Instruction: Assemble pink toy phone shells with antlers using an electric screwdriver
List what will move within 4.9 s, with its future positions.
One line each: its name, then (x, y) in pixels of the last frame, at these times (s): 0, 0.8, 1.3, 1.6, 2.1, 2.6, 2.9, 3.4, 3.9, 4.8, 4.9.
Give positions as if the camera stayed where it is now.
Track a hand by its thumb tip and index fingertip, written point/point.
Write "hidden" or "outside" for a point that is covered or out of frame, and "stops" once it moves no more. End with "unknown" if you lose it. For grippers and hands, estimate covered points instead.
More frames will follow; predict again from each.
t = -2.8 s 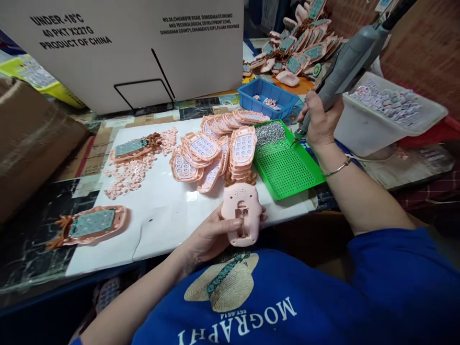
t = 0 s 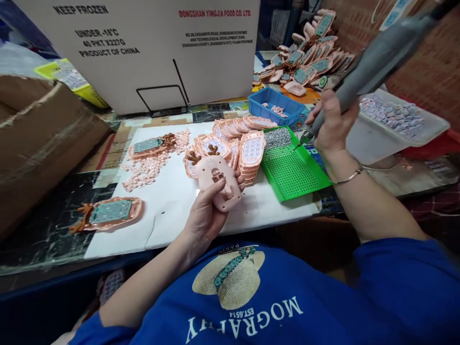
gray electric screwdriver: (363, 75) (239, 170) (239, 170) (229, 172) (236, 172) (246, 170) (245, 172) (239, 175) (262, 185) (287, 160) (287, 160)
pink toy phone with antlers: (218, 182) (221, 184) (215, 183) (213, 181) (220, 186) (222, 187) (222, 188) (222, 187) (221, 188) (210, 209) (209, 219)
left hand: (228, 178)/(232, 170) (230, 176)/(236, 176) (228, 177)/(230, 173) (231, 179)/(228, 168) (229, 174)/(231, 174) (227, 175)/(230, 175) (227, 175)/(231, 172) (230, 176)/(233, 174) (237, 184)/(233, 181) (214, 222)/(209, 201) (216, 228)/(214, 208)

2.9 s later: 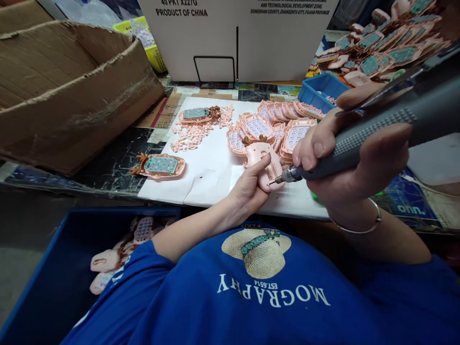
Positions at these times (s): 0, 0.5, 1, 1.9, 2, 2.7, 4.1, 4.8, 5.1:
gray electric screwdriver: (381, 127) (378, 127) (398, 144) (392, 78) stops
pink toy phone with antlers: (264, 166) (264, 165) (264, 165) (249, 183) (249, 190) (245, 191) (110, 247) hidden hidden
pink antlered phone shell with circuit board: (162, 167) (162, 167) (162, 167) (162, 167) (162, 167) (162, 167) (162, 167) (170, 167) (220, 189)
left hand: (272, 155)/(278, 153) (274, 156)/(279, 155) (282, 164)/(278, 161) (251, 195)/(249, 175) (251, 201)/(253, 183) (245, 200)/(248, 187) (131, 228)/(133, 226) (146, 174)/(158, 176) (202, 173)/(206, 168)

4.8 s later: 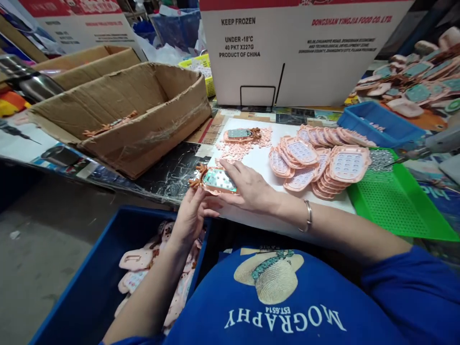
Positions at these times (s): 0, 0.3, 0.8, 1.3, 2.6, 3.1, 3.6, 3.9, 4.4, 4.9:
pink antlered phone shell with circuit board: (219, 181) (268, 208) (327, 186) (302, 145) (307, 176) (307, 184) (304, 210) (302, 208) (295, 199) (296, 199)
pink phone shell with white keypad: (300, 151) (300, 151) (300, 151) (300, 151) (302, 179) hidden hidden hidden hidden hidden
left hand: (206, 186)/(208, 188) (257, 192)/(255, 186) (296, 151)/(294, 155) (268, 145)/(265, 144) (310, 184)/(311, 168) (318, 191)/(319, 178) (310, 211)/(311, 199) (310, 211)/(309, 199) (300, 205)/(293, 186) (306, 209)/(295, 190)
right hand: (216, 196)/(218, 164) (289, 199)/(263, 191) (350, 169)/(317, 166) (295, 144)/(300, 134) (306, 194)/(304, 159) (299, 206)/(321, 171) (317, 209)/(304, 195) (310, 213)/(301, 198) (309, 206)/(304, 193) (306, 204)/(302, 192)

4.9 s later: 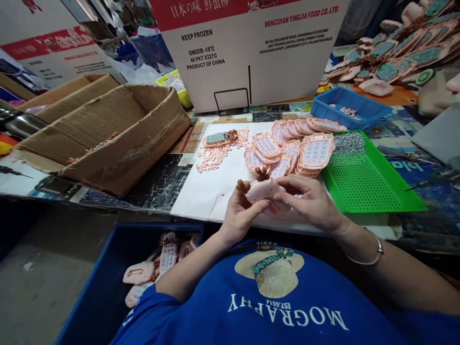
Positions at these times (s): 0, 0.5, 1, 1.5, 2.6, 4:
pink antlered phone shell with circuit board: (266, 194) (263, 195) (258, 183) (263, 182) (256, 183) (269, 204)
left hand: (269, 202)/(261, 185) (268, 203)/(266, 184) (257, 178)/(255, 172) (260, 191)/(256, 165) (256, 196)/(251, 170) (266, 196)/(270, 190)
right hand: (271, 197)/(269, 186) (268, 190)/(264, 184) (256, 203)/(263, 167) (264, 204)/(262, 166) (259, 205)/(254, 167) (272, 192)/(276, 193)

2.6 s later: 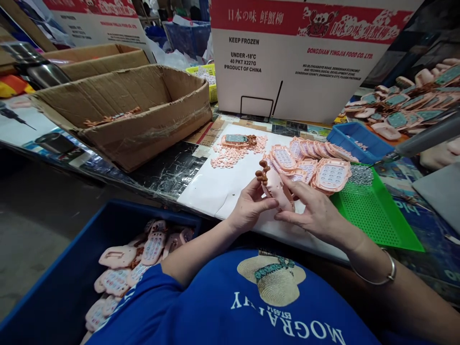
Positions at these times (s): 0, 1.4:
pink antlered phone shell with circuit board: (277, 190) (287, 213)
left hand: (279, 203)/(273, 176) (287, 205)/(288, 200)
right hand: (275, 212)/(276, 175) (293, 202)/(294, 204)

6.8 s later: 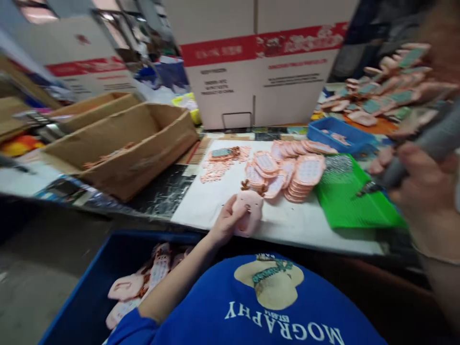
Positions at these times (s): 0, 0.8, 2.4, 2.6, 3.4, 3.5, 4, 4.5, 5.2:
gray electric screwdriver: hidden (445, 115) (457, 117) (446, 151) (438, 140) (436, 139) (444, 116) (437, 118) (434, 118)
pink antlered phone shell with circuit board: (248, 211) (315, 228) (313, 225) (312, 225) stops
left hand: (250, 207)/(249, 200) (327, 211)/(322, 212) (321, 212)/(314, 204) (321, 212)/(314, 203) (325, 213)/(317, 208) (326, 213)/(317, 207) (323, 217)/(316, 208) (324, 217)/(315, 208) (322, 221)/(317, 207)

